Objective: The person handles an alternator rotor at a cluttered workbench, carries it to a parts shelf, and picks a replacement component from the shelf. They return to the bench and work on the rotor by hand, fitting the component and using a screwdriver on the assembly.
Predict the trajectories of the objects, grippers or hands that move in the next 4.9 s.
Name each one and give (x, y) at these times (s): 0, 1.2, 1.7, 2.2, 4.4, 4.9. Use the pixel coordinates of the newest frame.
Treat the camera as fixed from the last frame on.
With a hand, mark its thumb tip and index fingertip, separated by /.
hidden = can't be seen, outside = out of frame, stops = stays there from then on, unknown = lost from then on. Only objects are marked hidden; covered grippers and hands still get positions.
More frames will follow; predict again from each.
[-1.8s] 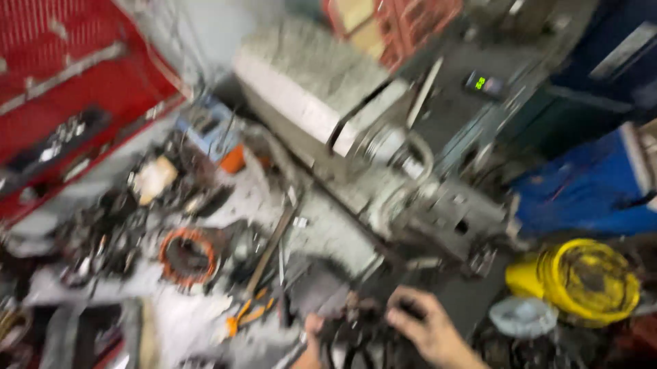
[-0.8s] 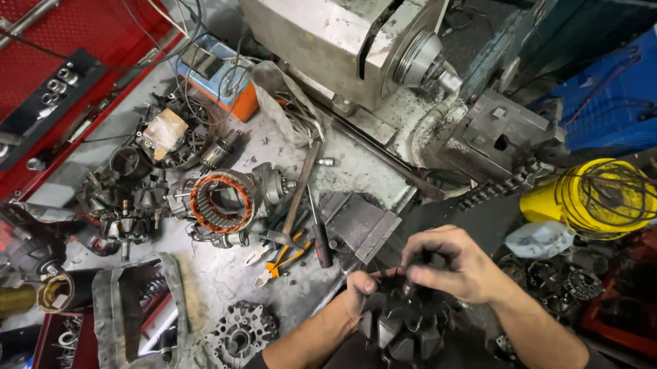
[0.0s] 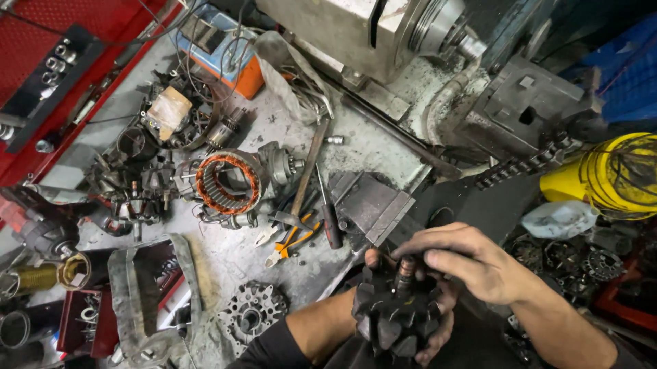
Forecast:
claw-pole alternator rotor: (398, 313) (417, 316) (412, 314) (387, 254) hidden hidden
dark piece of emery cloth: (419, 261) (428, 261) (438, 263) (435, 203) (159, 268) (152, 184)
left hand: (367, 252)/(439, 306) (386, 269)/(427, 274) (382, 267)/(422, 270) (351, 237)/(399, 225) unknown
right hand: (432, 260)/(404, 257) (410, 278)/(422, 255) (434, 277)/(425, 260) (439, 214)/(439, 216) (153, 282)/(163, 264) (147, 189)/(164, 180)

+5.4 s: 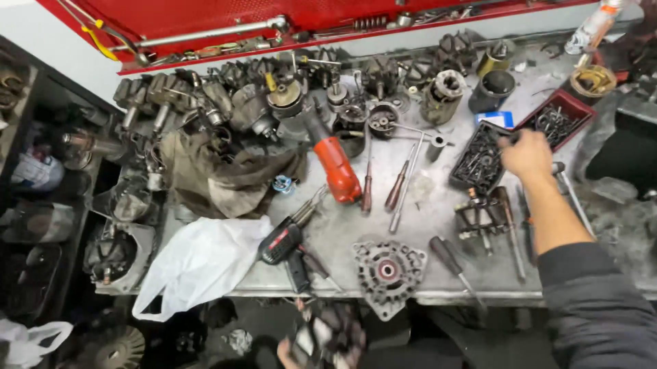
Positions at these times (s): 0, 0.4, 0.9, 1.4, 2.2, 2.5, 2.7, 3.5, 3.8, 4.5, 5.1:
claw-pole alternator rotor: hidden (318, 281) (310, 288) (310, 289) (309, 297) (302, 301) (305, 299) (303, 291) (311, 296) (316, 303) (307, 333)
dark piece of emery cloth: (511, 137) (382, 291) (339, 335) (337, 338) (336, 340) (329, 341) (340, 348) (331, 324) hidden hidden hidden
right hand: (500, 133)/(515, 130) (373, 304)/(385, 276) (333, 339)/(328, 324) (322, 333)/(339, 319) (344, 322)/(338, 322) (313, 347)/(332, 326) (337, 329)/(342, 324) (324, 324)/(324, 329) (319, 330)/(336, 311) (310, 344)/(330, 319) outside

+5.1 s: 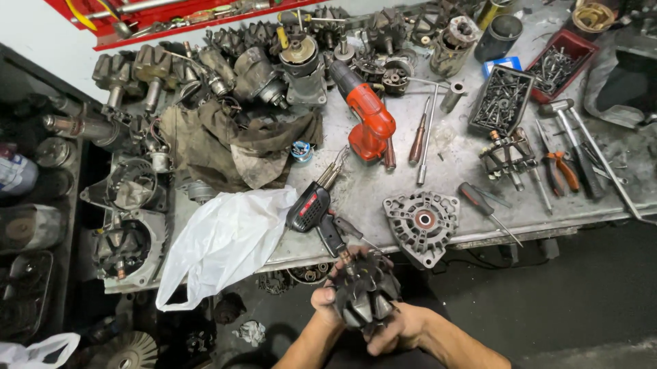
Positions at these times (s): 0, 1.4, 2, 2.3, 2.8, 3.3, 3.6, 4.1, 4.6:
claw-pole alternator rotor: (363, 289) (342, 290) (340, 284) (341, 279) (346, 292) (336, 298) (337, 294) (343, 281) (333, 267)
left hand: (330, 292)/(361, 254) (298, 295)/(351, 253) (316, 292)/(343, 246) (312, 284)/(340, 244) (314, 294)/(341, 256) (306, 297)/(347, 258) (309, 299)/(339, 256) (324, 288)/(329, 248) (310, 269)/(318, 241)
right hand: (376, 348)/(370, 330) (348, 352)/(341, 326) (347, 332)/(340, 315) (351, 319)/(346, 307) (364, 340)/(352, 327) (336, 364)/(320, 337) (335, 346)/(336, 330) (340, 319)/(336, 294) (358, 293)/(352, 299)

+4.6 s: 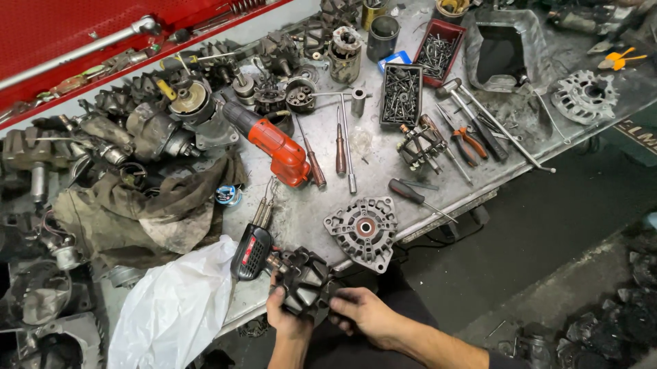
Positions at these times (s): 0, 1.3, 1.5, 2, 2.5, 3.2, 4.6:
dark piece of emery cloth: (331, 299) (335, 319) (329, 330) (330, 303) (337, 299) (341, 299) (337, 293)
left hand: (277, 290)/(282, 259) (266, 290)/(294, 257) (272, 297)/(299, 257) (277, 294)/(287, 256) (269, 281)/(287, 251) stops
right hand: (330, 300)/(327, 308) (332, 315)/(330, 325) (328, 348)/(330, 348) (331, 315)/(344, 304) (328, 305)/(333, 278) (333, 304)/(335, 283) (324, 311)/(320, 289)

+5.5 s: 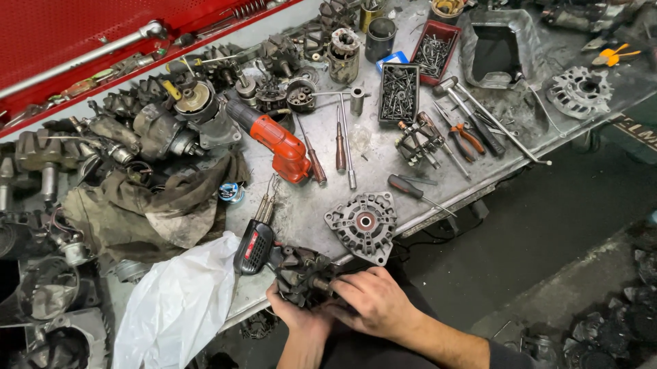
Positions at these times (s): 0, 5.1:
claw-pole alternator rotor: (304, 276) (262, 246)
dark piece of emery cloth: (337, 299) (300, 263)
left hand: (276, 280)/(300, 258) (231, 267)/(246, 249)
right hand: (341, 304)/(333, 285) (298, 254)/(298, 258)

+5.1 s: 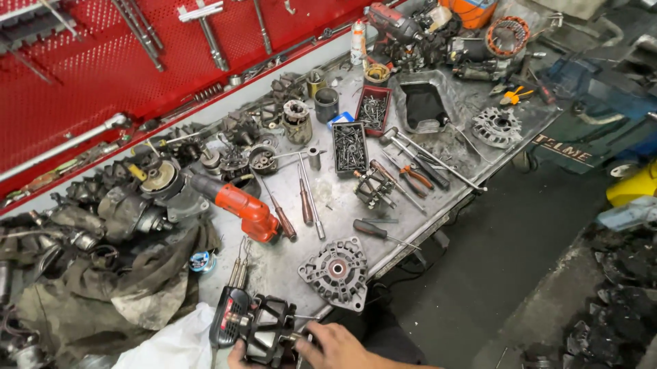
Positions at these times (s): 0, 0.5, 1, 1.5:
claw-pole alternator rotor: (267, 329) (284, 324) (353, 238) (401, 179)
dark piece of emery cloth: (308, 346) (325, 348) (391, 268) (440, 185)
left hand: (236, 360)/(250, 334) (255, 337)/(266, 305) (330, 239)/(348, 228) (378, 175)/(396, 178)
right hand: (304, 338)/(305, 339) (318, 327)/(320, 351) (386, 250)/(383, 245) (442, 196)/(439, 184)

